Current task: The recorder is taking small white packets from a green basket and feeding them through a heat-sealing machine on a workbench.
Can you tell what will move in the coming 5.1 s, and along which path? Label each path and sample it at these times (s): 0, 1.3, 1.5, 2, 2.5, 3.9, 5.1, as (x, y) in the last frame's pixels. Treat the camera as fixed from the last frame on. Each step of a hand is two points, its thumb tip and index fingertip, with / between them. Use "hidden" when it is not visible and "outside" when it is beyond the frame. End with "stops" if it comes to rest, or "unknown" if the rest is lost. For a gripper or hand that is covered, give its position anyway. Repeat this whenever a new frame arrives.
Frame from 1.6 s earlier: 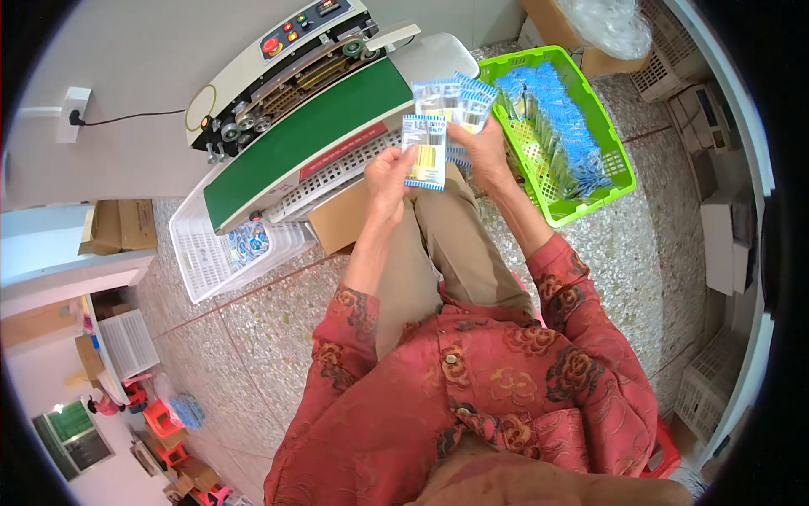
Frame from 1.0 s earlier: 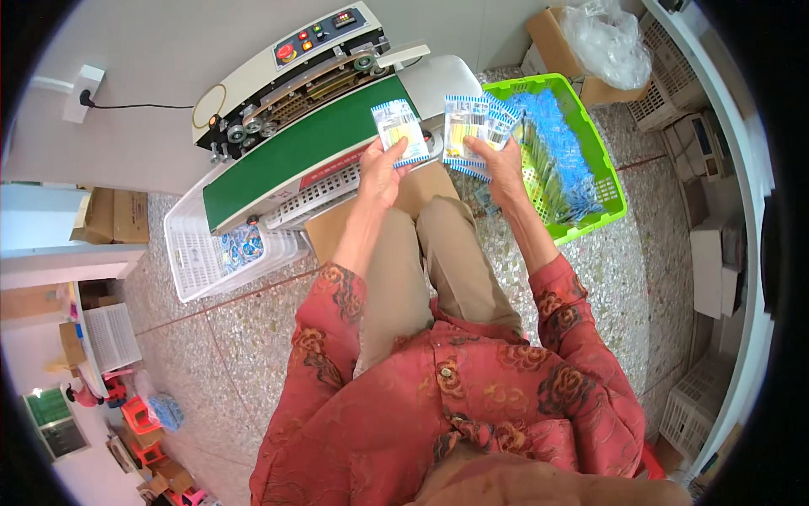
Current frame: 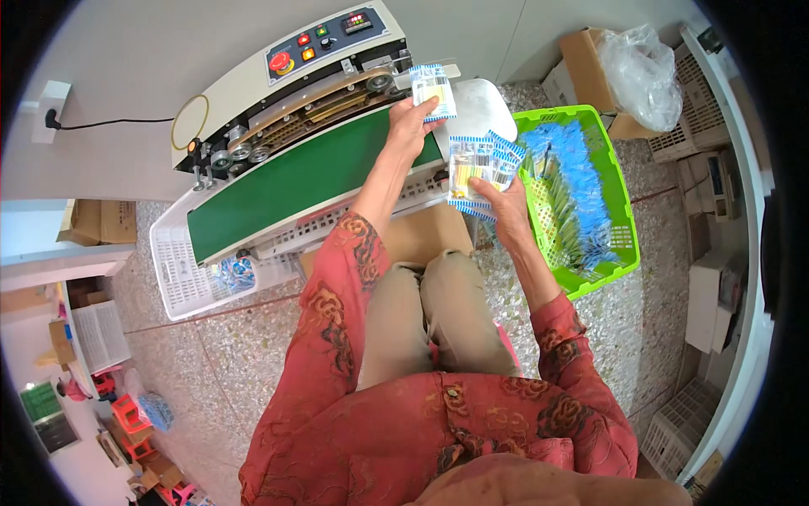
bunch of white and blue packets: (483, 170) (463, 141) (474, 142) (492, 144) (472, 154) stops
small white and blue packet: (432, 92) (305, 155) (305, 155) (305, 155) (305, 155) hidden hidden
small white and blue packet: hidden (443, 143) (436, 135) (420, 108) (386, 108) (231, 193) hidden
small white and blue packet: hidden hidden hidden hidden hidden (443, 129) (375, 113)
left hand: (434, 100)/(434, 94) (430, 142)/(437, 146) (420, 133)/(429, 133) (417, 110)/(416, 105) (381, 107)/(379, 104) (416, 126)/(417, 130) (373, 114)/(371, 114)
right hand: (473, 182)/(479, 165) (457, 146)/(458, 138) (465, 139)/(464, 133) (491, 140)/(491, 133) (469, 152)/(470, 145) (460, 149)/(461, 136) (460, 154)/(461, 144)

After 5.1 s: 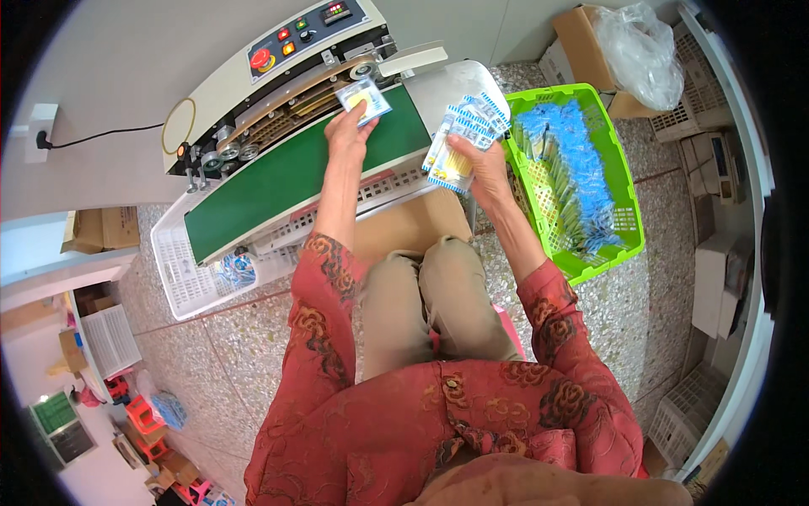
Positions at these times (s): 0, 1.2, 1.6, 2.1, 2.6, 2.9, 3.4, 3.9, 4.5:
bunch of white and blue packets: (464, 138) (479, 127) (476, 124) (449, 120) (463, 104) (507, 97) (496, 104) (457, 113) (464, 108)
small white and blue packet: (363, 101) (230, 185) (230, 185) hidden hidden hidden hidden hidden hidden
small white and blue packet: hidden (436, 115) (402, 85) (350, 105) (290, 144) (290, 144) (290, 144) (290, 144) hidden
small white and blue packet: hidden hidden hidden hidden (444, 139) (430, 119) (396, 86) (202, 203) (202, 203)
left hand: (363, 103)/(362, 102) (428, 126)/(432, 128) (401, 92)/(405, 93) (348, 106)/(352, 108) (440, 142)/(435, 144) (427, 132)/(426, 131) (395, 94)/(395, 96) (343, 126)/(354, 131) (415, 114)/(411, 123)
right hand: (452, 139)/(453, 128) (464, 124)/(471, 113) (461, 120)/(467, 112) (437, 122)/(440, 111) (450, 107)/(447, 103) (500, 92)/(499, 86) (488, 103)/(489, 97) (454, 116)/(448, 111) (454, 115)/(452, 105)

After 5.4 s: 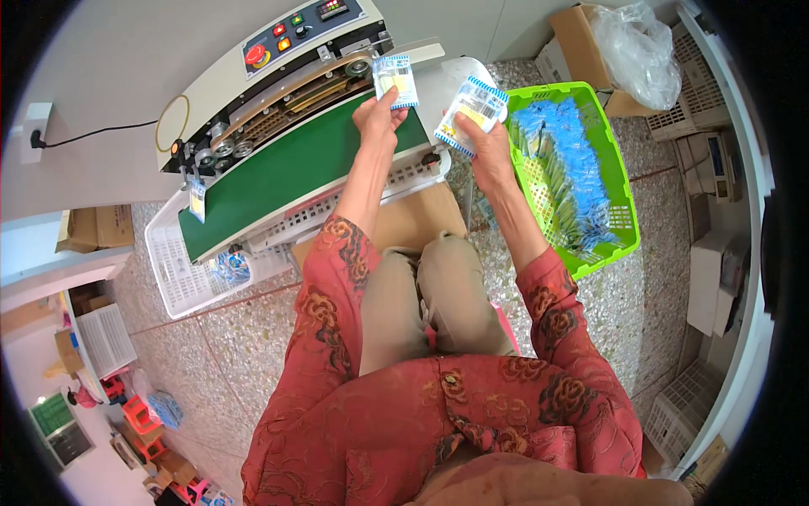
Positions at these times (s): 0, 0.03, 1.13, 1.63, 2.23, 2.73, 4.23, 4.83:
bunch of white and blue packets: hidden hidden (463, 113) (471, 115) (448, 119) (411, 83) (282, 156) (282, 156)
small white and blue packet: (396, 82) (392, 83) (258, 157) (258, 157) (258, 157) hidden hidden hidden
small white and blue packet: hidden hidden (439, 116) (404, 90) (352, 96) (289, 138) hidden hidden
left hand: (396, 90)/(394, 94) (393, 90)/(391, 94) (426, 116)/(425, 121) (402, 90)/(401, 87) (344, 94)/(348, 97) (400, 90)/(404, 95) (431, 188)/(437, 186) (434, 190)/(442, 189)

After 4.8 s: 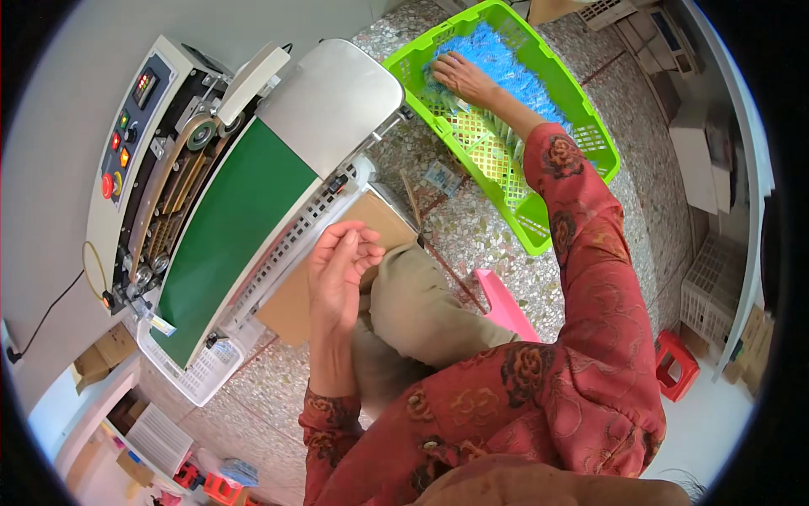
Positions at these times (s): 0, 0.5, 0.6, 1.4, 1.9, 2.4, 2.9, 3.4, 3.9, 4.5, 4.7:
bunch of white and blue packets: (444, 76) (446, 82) (446, 81) (449, 149) (329, 151) (277, 155) (301, 149) (327, 148) (345, 142) (370, 99) (395, 82)
small white and blue packet: hidden hidden hidden hidden hidden hidden hidden hidden (313, 218) (314, 195) (320, 195)
left hand: (348, 234)/(358, 224) (350, 234)/(360, 223) (349, 234)/(360, 222) (440, 199)/(378, 136) (340, 202)/(316, 155) (282, 206)/(263, 165) (296, 178)/(293, 144) (305, 173)/(307, 151) (311, 164)/(324, 150) (323, 166)/(324, 148) (338, 173)/(336, 155)
right hand: (446, 79)/(438, 73) (447, 98)/(424, 93) (448, 99)/(423, 95) (464, 158)/(445, 128) (337, 154)/(307, 87) (302, 196)/(291, 133) (311, 197)/(319, 125) (350, 164)/(333, 139) (354, 172)/(339, 142) (356, 140)/(368, 106) (379, 119)/(394, 86)

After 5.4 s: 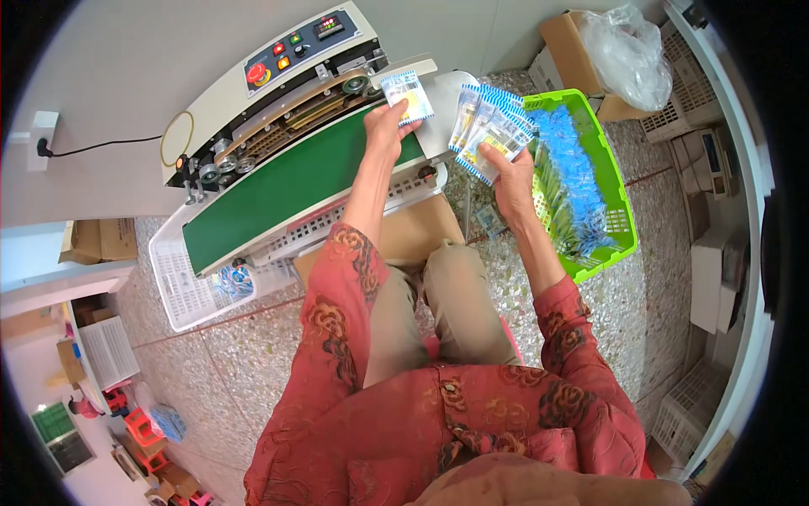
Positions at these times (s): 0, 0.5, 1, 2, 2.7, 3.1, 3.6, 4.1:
bunch of white and blue packets: (490, 130) (463, 130) (456, 133) (460, 132) (462, 130) (446, 102) (438, 116) (438, 108)
small white and blue packet: (407, 97) (370, 104) (308, 142) (308, 142) hidden hidden hidden hidden
left hand: (404, 100)/(408, 101) (367, 106)/(368, 105) (401, 121)/(410, 126) (434, 122)/(419, 110) (450, 132)/(434, 115) (440, 103)/(424, 84) (446, 132)/(428, 99) (449, 127)/(426, 95)
right hand: (484, 146)/(491, 131) (460, 147)/(464, 129) (454, 149)/(455, 133) (459, 146)/(462, 128) (475, 135)/(469, 118) (446, 124)/(450, 87) (443, 136)/(441, 95) (442, 133)/(442, 100)

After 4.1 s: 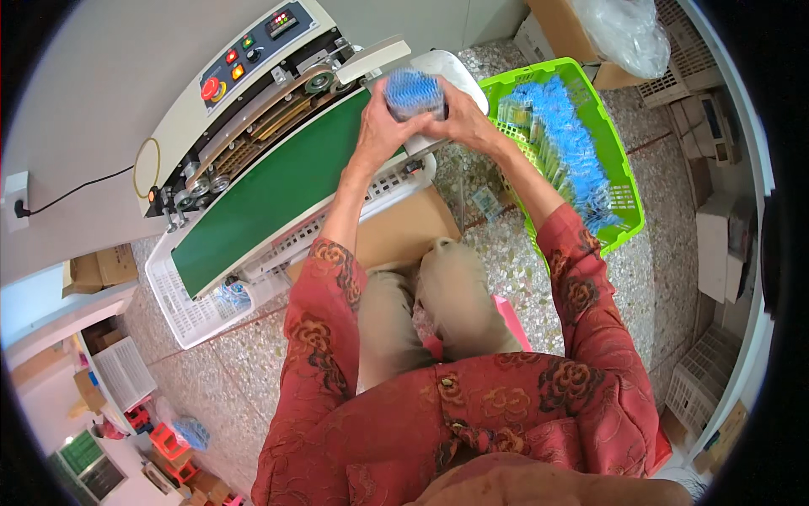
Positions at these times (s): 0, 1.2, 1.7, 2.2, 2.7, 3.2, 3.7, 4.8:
bunch of white and blue packets: (415, 96) (448, 116) (442, 113) (459, 101) (469, 105) (442, 116) (427, 114) (466, 96)
small white and blue packet: hidden hidden (414, 124) (403, 122) (372, 96) (339, 98) (276, 152) (276, 152)
left hand: (430, 117)/(400, 83) (422, 137)/(401, 127) (402, 128)/(400, 134) (409, 135)/(404, 128) (381, 101)/(382, 96) (348, 104)/(345, 100) (378, 124)/(385, 125) (369, 92)/(356, 92)
right hand: (422, 124)/(419, 86) (438, 133)/(434, 111) (443, 126)/(435, 106) (440, 117)/(442, 97) (455, 118)/(458, 100) (429, 132)/(428, 115) (416, 129)/(416, 113) (455, 94)/(462, 81)

